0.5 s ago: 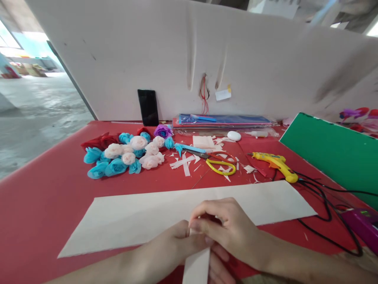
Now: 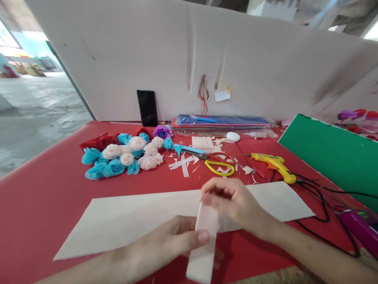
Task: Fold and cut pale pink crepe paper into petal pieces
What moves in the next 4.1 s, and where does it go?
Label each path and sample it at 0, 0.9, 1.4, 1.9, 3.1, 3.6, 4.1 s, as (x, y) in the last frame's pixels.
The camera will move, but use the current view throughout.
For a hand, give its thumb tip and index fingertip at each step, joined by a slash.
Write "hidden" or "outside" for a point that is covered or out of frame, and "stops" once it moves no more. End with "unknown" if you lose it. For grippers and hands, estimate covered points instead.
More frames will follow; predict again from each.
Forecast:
small folded pale pink crepe paper: (204, 241) (208, 133) (197, 139) stops
long pale pink crepe paper sheet: (190, 211) (190, 211) (190, 211) (184, 214) (182, 221) (183, 220) (168, 241)
right hand: (199, 198)/(202, 205) (211, 129)/(212, 130) (217, 161)/(211, 162) (232, 243)/(220, 203) (227, 242)/(219, 233) (229, 241)/(218, 231) (245, 202)/(242, 213)

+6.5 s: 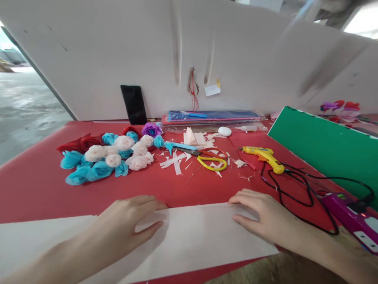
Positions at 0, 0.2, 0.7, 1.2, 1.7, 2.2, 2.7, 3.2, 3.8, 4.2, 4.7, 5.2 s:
long pale pink crepe paper sheet: (159, 243) (156, 241) (142, 229) (145, 228) (141, 229) (132, 224) (140, 226) (150, 229) (142, 231) (139, 230) (140, 225) (139, 225)
scissors with yellow and red handles: (200, 155) (200, 155) (200, 155) (201, 155) (211, 147) (246, 157) (274, 198) (266, 218) (262, 227) (263, 234) (265, 233) (265, 231)
right hand: (233, 213)/(227, 208) (238, 201)/(230, 196) (210, 159)/(206, 155) (200, 161)/(198, 156) (215, 154)/(210, 153) (247, 177)/(229, 165) (293, 203)/(262, 185) (278, 218)/(250, 201) (278, 227)/(246, 212) (283, 231)/(246, 218) (287, 227)/(251, 218) (287, 227)/(248, 207)

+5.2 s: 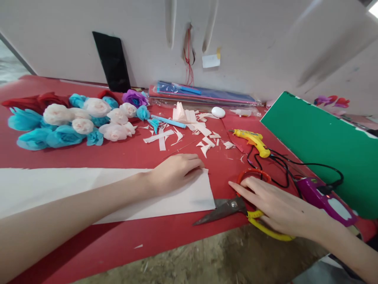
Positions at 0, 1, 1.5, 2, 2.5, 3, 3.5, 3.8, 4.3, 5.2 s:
long pale pink crepe paper sheet: (112, 196) (109, 195) (110, 191) (111, 195) (108, 196) (110, 197) (104, 197) stops
scissors with yellow and red handles: (242, 206) (236, 210) (237, 199) (239, 197) (231, 196) (233, 196) (227, 197) (225, 198) (227, 200) (219, 202)
left hand: (200, 169)/(201, 174) (202, 170)/(204, 169) (160, 195)/(186, 187) (166, 191)/(186, 178) (168, 190)/(188, 178) (168, 190)/(187, 179) (168, 197)/(188, 179) (168, 204)/(188, 179) (168, 198)/(186, 178) (169, 191)/(186, 177)
right hand: (263, 204)/(231, 185) (254, 201)/(227, 194) (256, 198)/(225, 184) (255, 196)/(226, 179) (248, 195)/(220, 180) (252, 194)/(223, 187) (239, 197)/(216, 184) (240, 196)/(216, 188) (244, 196)/(219, 186) (232, 190)/(218, 195)

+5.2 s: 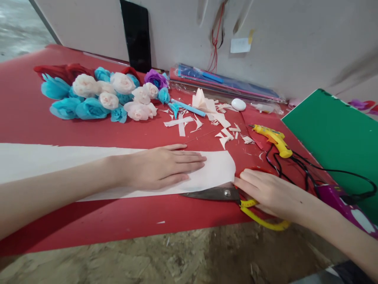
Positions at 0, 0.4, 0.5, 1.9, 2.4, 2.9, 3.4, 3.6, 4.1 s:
long pale pink crepe paper sheet: (127, 174) (125, 173) (124, 173) (121, 173) (121, 173) (133, 178) (135, 177) stops
scissors with yellow and red handles: (236, 195) (235, 194) (232, 194) (218, 193) (219, 196) (236, 194) (231, 190) stops
left hand: (189, 177)/(205, 166) (191, 176)/(206, 165) (191, 177)/(206, 166) (188, 175)/(204, 167) (188, 175)/(205, 166) (202, 171)/(218, 165) (176, 172)/(195, 161) (179, 172)/(197, 161) (181, 173)/(199, 161)
right hand: (251, 185)/(236, 188) (250, 195)/(232, 187) (248, 195)/(229, 186) (234, 188)/(213, 183) (237, 194)/(215, 185) (249, 194)/(230, 183) (245, 188)/(226, 179) (241, 185)/(223, 176) (240, 179)/(224, 179)

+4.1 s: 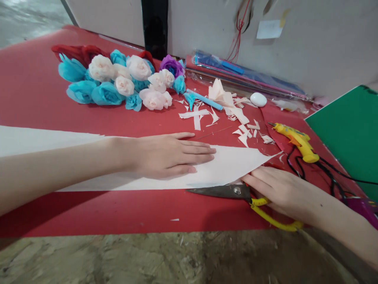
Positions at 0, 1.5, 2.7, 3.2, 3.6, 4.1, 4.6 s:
long pale pink crepe paper sheet: (151, 170) (145, 170) (142, 170) (150, 170) (146, 168) (142, 169) (141, 170)
scissors with yellow and red handles: (246, 192) (235, 195) (221, 195) (236, 198) (236, 196) (234, 191) (223, 187)
left hand: (196, 170)/(215, 159) (197, 169)/(215, 158) (197, 168)/(214, 158) (214, 167)/(230, 155) (172, 163)/(195, 152) (177, 165)/(197, 152) (178, 163)/(198, 153)
right hand: (260, 182)/(241, 180) (254, 192)/(229, 180) (235, 190)/(215, 181) (255, 198)/(229, 179) (255, 195)/(227, 177) (244, 191)/(226, 175) (234, 185)/(217, 174)

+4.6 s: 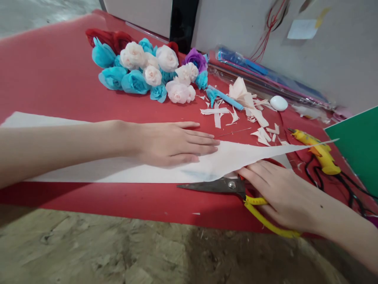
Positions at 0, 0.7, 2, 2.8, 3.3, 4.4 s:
scissors with yellow and red handles: (242, 189) (244, 192) (235, 194) (218, 188) (219, 193) (233, 195)
right hand: (255, 188)/(236, 174) (259, 186)/(239, 179) (252, 191)/(230, 180) (236, 185)/(213, 172) (235, 186)/(216, 178) (253, 197)/(229, 181)

